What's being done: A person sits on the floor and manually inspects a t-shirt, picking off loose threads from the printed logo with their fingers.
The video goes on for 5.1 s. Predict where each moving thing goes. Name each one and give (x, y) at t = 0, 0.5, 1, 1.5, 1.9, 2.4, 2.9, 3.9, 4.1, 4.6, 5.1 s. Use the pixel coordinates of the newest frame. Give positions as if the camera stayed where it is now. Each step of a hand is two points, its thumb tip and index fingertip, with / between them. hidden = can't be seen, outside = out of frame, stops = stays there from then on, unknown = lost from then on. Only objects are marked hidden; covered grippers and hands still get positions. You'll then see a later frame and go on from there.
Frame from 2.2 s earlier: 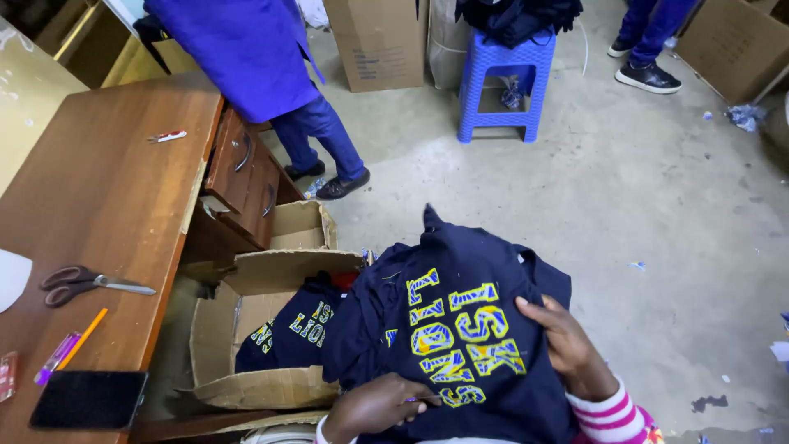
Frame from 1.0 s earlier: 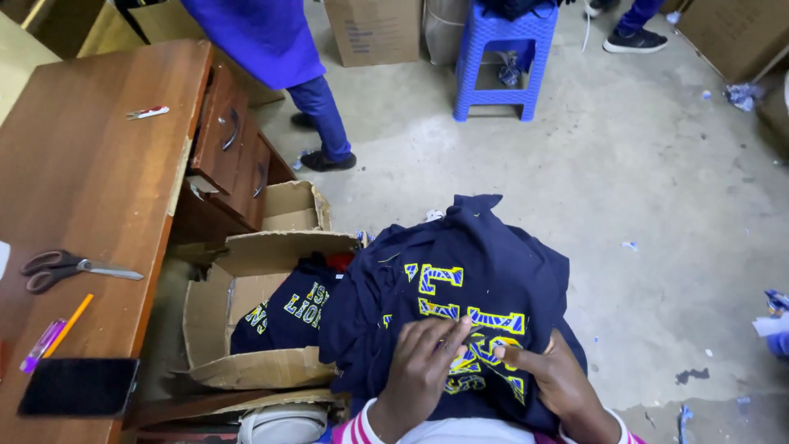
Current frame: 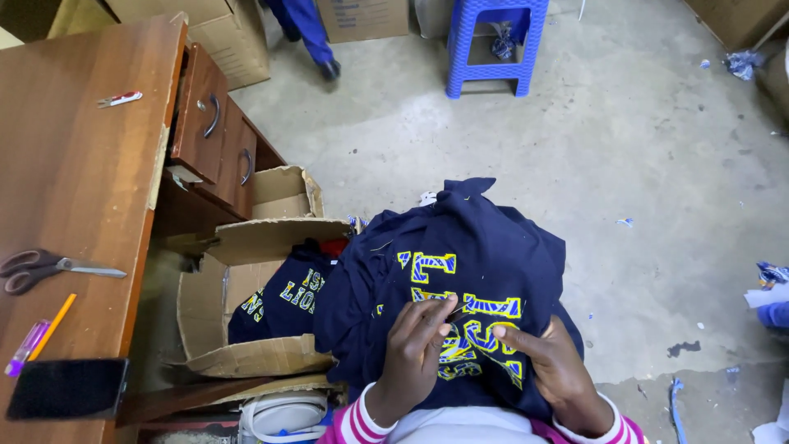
purple thread snips: (449, 317) (451, 318) (470, 321) (479, 321) (437, 301) (469, 326) (454, 311) (462, 314) (461, 312) (458, 309) (419, 306)
left hand: (441, 324)/(453, 296) (452, 324)/(455, 299) (463, 326)/(471, 308) (467, 326)/(482, 310) (436, 311)/(443, 282) (470, 336)/(475, 310) (461, 317)/(455, 293) (464, 322)/(465, 300) (465, 320)/(466, 300) (460, 314)/(458, 296) (416, 299)/(427, 279)
right hand: (490, 329)/(485, 294) (492, 329)/(494, 288) (516, 311)/(507, 287) (512, 314)/(503, 289) (521, 311)/(515, 286) (505, 323)/(505, 295) (509, 324)/(516, 284) (527, 334)/(509, 312) (523, 350)/(523, 345) (528, 352)/(523, 344) (522, 314)/(506, 275)

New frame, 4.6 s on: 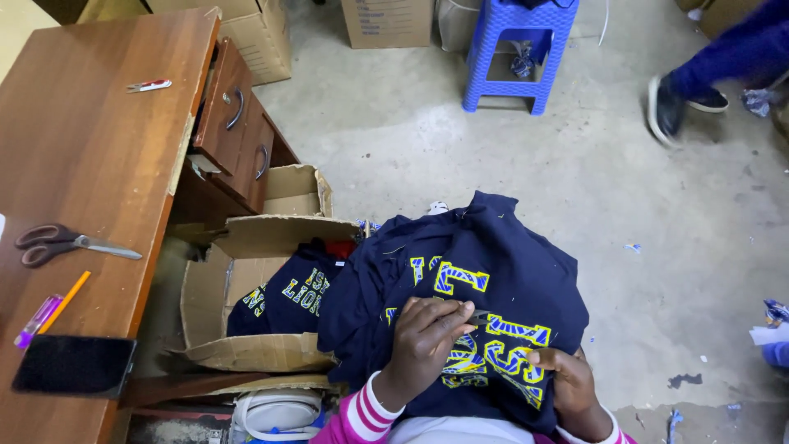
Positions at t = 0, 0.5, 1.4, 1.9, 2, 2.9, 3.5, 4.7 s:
purple thread snips: (471, 318) (431, 313) (462, 323) (459, 350) (463, 348) (461, 331) (458, 328) (411, 313)
left hand: (472, 324)/(472, 305) (429, 306)/(440, 287) (463, 325)/(465, 314) (473, 354)/(466, 330) (470, 352)/(464, 332) (463, 337)/(464, 321) (464, 334)/(461, 318) (425, 313)/(424, 296)
right hand: (534, 368)/(529, 360) (533, 329)/(517, 290) (522, 353)/(509, 326) (525, 322)/(503, 314) (529, 324)/(504, 319) (535, 319)/(508, 313) (526, 314)/(513, 298) (500, 334)/(481, 295)

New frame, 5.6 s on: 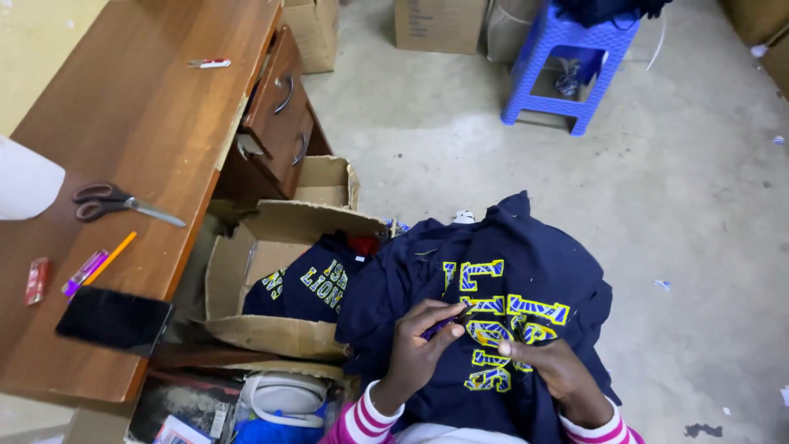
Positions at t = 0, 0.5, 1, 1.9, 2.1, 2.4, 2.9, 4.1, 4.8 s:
left hand: (463, 327)/(463, 307) (462, 329)/(477, 317) (459, 325)/(474, 313) (462, 328)/(476, 317) stops
right hand: (495, 344)/(488, 308) (497, 327)/(492, 308) (499, 330)/(495, 310) (499, 332)/(497, 309) (502, 334)/(498, 317) (500, 334)/(497, 314) (501, 336)/(497, 318) stops

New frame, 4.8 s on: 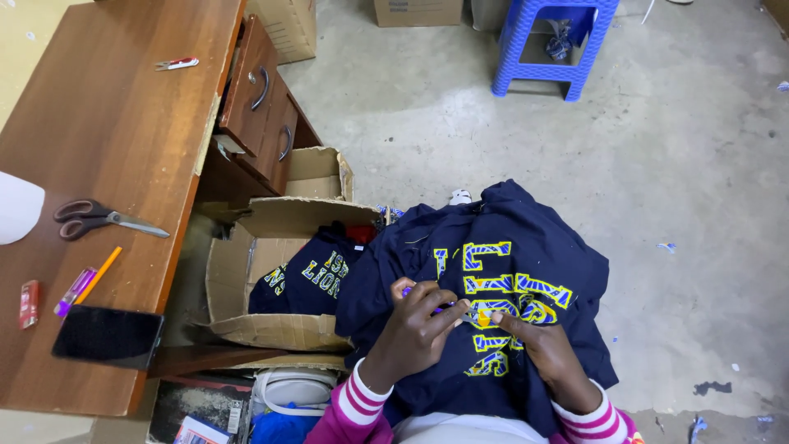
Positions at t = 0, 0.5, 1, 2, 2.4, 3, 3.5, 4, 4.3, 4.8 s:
left hand: (455, 316)/(468, 306) (456, 317)/(469, 308) (459, 319)/(469, 311) (461, 328)/(471, 312) (462, 329)/(471, 313) (458, 328)/(468, 310) (465, 326)/(474, 311) stops
right hand: (498, 321)/(492, 304) (493, 315)/(491, 291) (497, 320)/(492, 301) (499, 311)/(488, 298) (501, 313)/(492, 297) (502, 320)/(494, 304) (500, 313)/(496, 293) (510, 329)/(497, 312) (495, 309)/(502, 285) (499, 311)/(505, 285)

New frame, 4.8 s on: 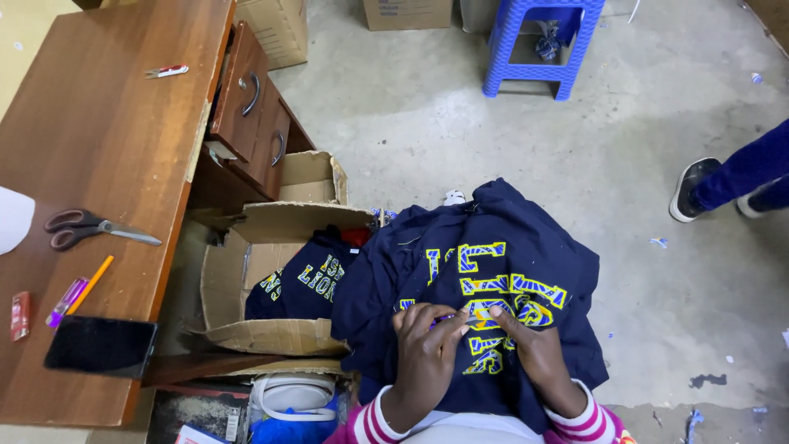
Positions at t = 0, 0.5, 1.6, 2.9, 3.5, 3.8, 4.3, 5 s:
left hand: (464, 324)/(469, 316) (466, 324)/(472, 316) (467, 321)/(476, 316) (456, 317)/(459, 308) (465, 322)/(464, 306) (459, 329)/(460, 308) (463, 329)/(458, 313) (456, 339)/(454, 313)
right hand: (494, 310)/(499, 285) (497, 330)/(495, 305) (499, 328)/(496, 305) (503, 313)/(504, 287) (494, 314)/(497, 288) (482, 323)/(482, 300) (482, 330)/(483, 306) (507, 331)/(496, 312)

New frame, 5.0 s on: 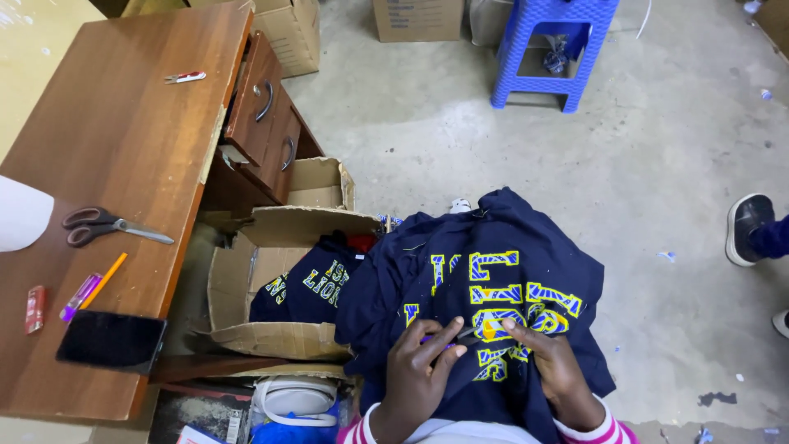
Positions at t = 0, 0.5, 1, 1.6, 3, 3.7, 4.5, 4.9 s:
purple thread snips: (448, 338) (451, 338) (455, 341) (446, 338) (452, 334) (434, 325) (468, 340) (474, 340)
left hand: (461, 344)/(460, 319) (468, 346)/(464, 319) (474, 350)/(474, 328) (465, 341)/(453, 311) (454, 338)/(441, 319) (440, 332)/(431, 310) (468, 351)/(471, 327) (475, 351)/(477, 326)
right hand: (512, 339)/(501, 320) (508, 343)/(502, 323) (512, 326)/(505, 315) (493, 318)/(487, 297) (501, 338)/(493, 316) (500, 333)/(492, 310) (511, 323)/(498, 302) (510, 325)/(506, 290)

